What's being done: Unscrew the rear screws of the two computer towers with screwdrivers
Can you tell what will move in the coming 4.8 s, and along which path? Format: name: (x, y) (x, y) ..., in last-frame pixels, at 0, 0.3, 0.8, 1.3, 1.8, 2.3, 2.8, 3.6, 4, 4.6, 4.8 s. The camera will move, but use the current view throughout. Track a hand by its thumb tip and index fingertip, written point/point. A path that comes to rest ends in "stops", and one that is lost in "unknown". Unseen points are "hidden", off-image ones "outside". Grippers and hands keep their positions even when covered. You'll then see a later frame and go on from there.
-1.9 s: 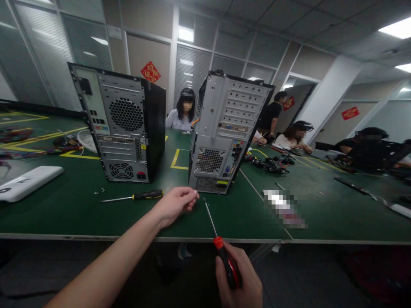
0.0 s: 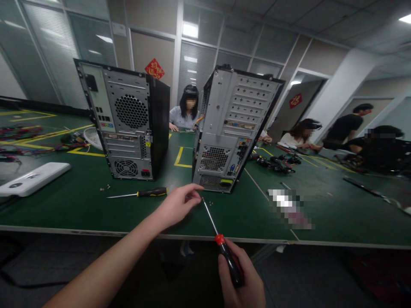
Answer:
red and black screwdriver: (220, 240) (222, 235) (222, 228) (220, 228) (214, 213) (212, 209) (211, 208) (210, 205) (209, 204) (209, 204) (208, 201)
small silver screw: (203, 198) (207, 193) (208, 187) (207, 192) (203, 182) (202, 179) (201, 178) stops
left hand: (201, 199)/(206, 192) (191, 163)/(191, 166) (201, 154)/(202, 160) (202, 157)/(204, 161) stops
right hand: (222, 257)/(222, 241) (225, 251)/(224, 238) (226, 238)/(221, 227) (221, 244)/(221, 228) (215, 225)/(216, 212) (213, 222)/(215, 210) (212, 220)/(214, 207) (210, 216)/(212, 204) (210, 216)/(212, 204) (209, 214)/(213, 208) (209, 221)/(215, 212)

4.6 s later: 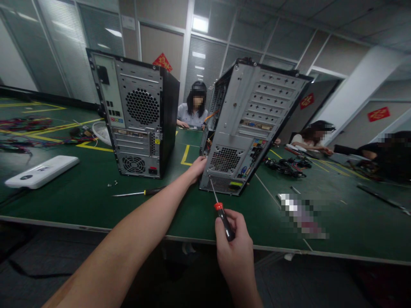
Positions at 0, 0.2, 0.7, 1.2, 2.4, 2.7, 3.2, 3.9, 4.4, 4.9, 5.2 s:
right hand: (219, 218)/(222, 212) (220, 226)/(225, 217) (218, 220)/(218, 210) (215, 222)/(214, 210) (216, 218)/(217, 210) (217, 226)/(213, 211) (214, 219)/(215, 210) (215, 226)/(209, 211) (217, 219)/(216, 208) (217, 224)/(215, 210) (215, 221)/(214, 208)

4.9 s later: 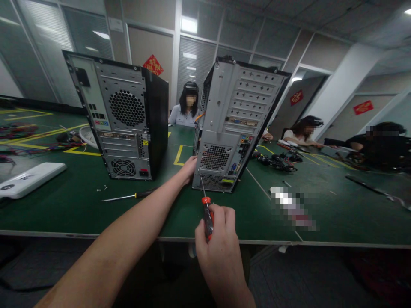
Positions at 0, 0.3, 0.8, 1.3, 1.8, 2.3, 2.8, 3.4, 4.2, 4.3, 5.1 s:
right hand: (208, 221)/(205, 207) (205, 218)/(204, 206) (204, 219)/(206, 206) (209, 217)/(208, 208) (205, 217)/(209, 209) (208, 217)/(208, 216) (209, 222)/(209, 213) (206, 216)/(208, 214) (208, 219)/(206, 212) (208, 218)/(207, 210) (211, 221)/(210, 211)

